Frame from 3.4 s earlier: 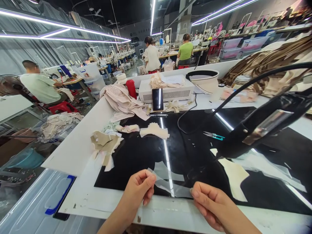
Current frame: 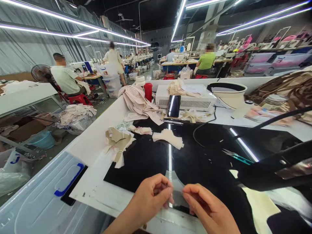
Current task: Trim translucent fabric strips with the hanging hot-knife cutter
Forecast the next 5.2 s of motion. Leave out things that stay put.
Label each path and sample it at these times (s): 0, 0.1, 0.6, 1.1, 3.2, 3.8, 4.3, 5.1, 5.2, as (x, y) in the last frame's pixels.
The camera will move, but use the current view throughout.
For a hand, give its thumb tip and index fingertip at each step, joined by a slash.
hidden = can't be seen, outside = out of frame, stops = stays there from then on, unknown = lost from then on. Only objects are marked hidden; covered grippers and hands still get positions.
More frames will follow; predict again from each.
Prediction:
black hot-knife cutter: (283, 169) (283, 169) (283, 169) (283, 169) (291, 157) (229, 153) (227, 154) (217, 152) (217, 152)
translucent fabric strip: (175, 189) (175, 186) (172, 181) (171, 181) (181, 188) (183, 189) stops
left hand: (176, 189)/(172, 191) (171, 184)/(170, 184) (166, 180)/(165, 185) (163, 180)/(164, 185) (184, 197)/(181, 188) stops

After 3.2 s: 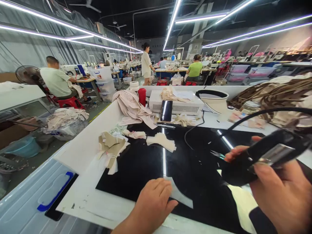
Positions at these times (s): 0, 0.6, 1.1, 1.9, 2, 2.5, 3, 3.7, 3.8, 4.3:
black hot-knife cutter: (263, 156) (214, 154) (213, 155) (205, 154) (205, 153) (206, 150) (262, 181) (261, 182) (259, 181) (253, 182)
translucent fabric strip: (175, 190) (177, 192) (177, 191) (177, 191) (177, 191) (179, 193) (176, 191) (168, 180) stops
left hand: (177, 200)/(174, 191) (177, 201)/(175, 191) (179, 202)/(175, 191) (178, 201)/(175, 191) (178, 201)/(175, 191) (178, 201)/(176, 190) (177, 201)/(178, 191) (189, 203)/(189, 196) (189, 203)/(188, 198) (189, 204)/(190, 201)
right hand: (251, 157)/(251, 140) (188, 156)/(205, 141) (188, 155)/(204, 141) (182, 154)/(198, 139) (182, 154)/(198, 139) (183, 153)/(200, 138) (225, 179)/(243, 156) (226, 181)/(247, 165) (225, 181)/(246, 163) (216, 180)/(238, 175)

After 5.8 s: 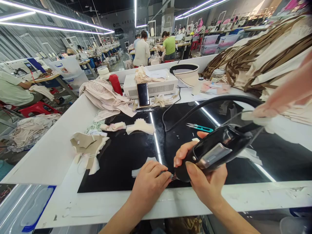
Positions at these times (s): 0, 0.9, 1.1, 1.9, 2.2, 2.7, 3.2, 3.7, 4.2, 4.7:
black hot-knife cutter: (214, 151) (161, 143) (155, 141) (150, 144) (150, 146) (176, 150) (179, 136) (171, 134) (172, 139) (170, 153)
translucent fabric strip: (151, 162) (141, 176) (140, 176) (139, 176) (138, 177) (151, 171) (155, 170) (156, 170) (155, 172) (152, 174)
left hand: (171, 177)/(172, 174) (136, 179)/(137, 178) (136, 179)/(137, 177) (130, 177)/(135, 174) (129, 177)/(134, 174) (135, 183)/(141, 181) (149, 182)/(152, 165) (156, 190)/(156, 162) (158, 193)/(155, 162) (157, 192)/(156, 162)
right hand: (182, 158)/(200, 135) (140, 159)/(151, 132) (135, 157)/(148, 132) (130, 157)/(142, 134) (129, 160)/(140, 136) (157, 157)/(169, 134) (159, 145)/(172, 124) (152, 144)/(164, 124) (152, 149)/(162, 128) (149, 164)/(159, 137)

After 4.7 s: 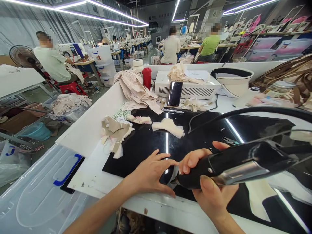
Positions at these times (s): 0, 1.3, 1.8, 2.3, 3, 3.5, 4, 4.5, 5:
black hot-knife cutter: (236, 168) (242, 149) (240, 150) (243, 161) (253, 171) (279, 156) (251, 161) (261, 160) (253, 168)
translucent fabric strip: (175, 177) (172, 170) (173, 171) (174, 170) (175, 168) (182, 173) (179, 172) (181, 172) (178, 173)
left hand: (178, 198)/(180, 166) (178, 199)/(181, 167) (179, 201)/(183, 170) (180, 201)/(184, 168) (174, 189)/(177, 167) (174, 182)/(178, 181) (172, 176)/(178, 178) (174, 190)/(180, 180) (174, 197)/(182, 181)
right hand: (199, 170)/(215, 144) (208, 153)/(229, 132) (205, 152)/(226, 134) (209, 164)/(226, 141) (214, 174)/(233, 148) (235, 155)/(263, 137) (213, 165)/(234, 142) (219, 163)/(240, 142) (213, 171)/(230, 148)

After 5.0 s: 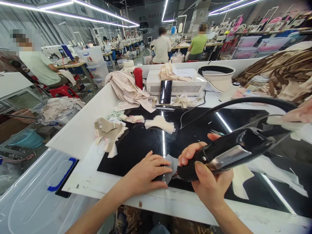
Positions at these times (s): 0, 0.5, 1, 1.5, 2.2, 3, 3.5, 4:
black hot-knife cutter: (227, 153) (234, 155) (245, 140) (243, 137) (254, 136) (254, 133) (280, 133) (281, 132)
translucent fabric strip: (170, 167) (172, 167) (176, 165) (177, 165) (178, 164) (172, 167) (171, 169) (172, 176)
left hand: (168, 189)/(174, 173) (168, 191)/(173, 175) (177, 181)/(182, 163) (176, 180)/(181, 164) (174, 177)/(179, 164) (165, 160)/(169, 153) (165, 159)/(166, 164) (169, 164)/(172, 164)
right hand: (194, 159)/(209, 137) (200, 160)/(214, 137) (212, 143)/(229, 129) (209, 141)/(228, 127) (216, 138)/(238, 123) (212, 137)/(230, 129) (238, 141)/(250, 134) unknown

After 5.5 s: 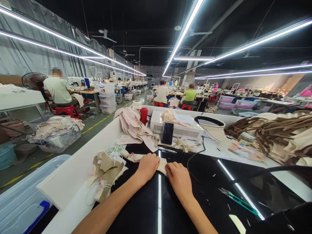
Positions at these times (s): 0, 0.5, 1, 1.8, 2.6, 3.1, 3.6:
translucent fabric strip: (162, 165) (169, 171) (165, 167) stops
left hand: (159, 164)/(157, 163) (160, 166)/(161, 168) outside outside outside outside outside
right hand: (169, 165)/(167, 170) (179, 200)/(175, 202) unknown

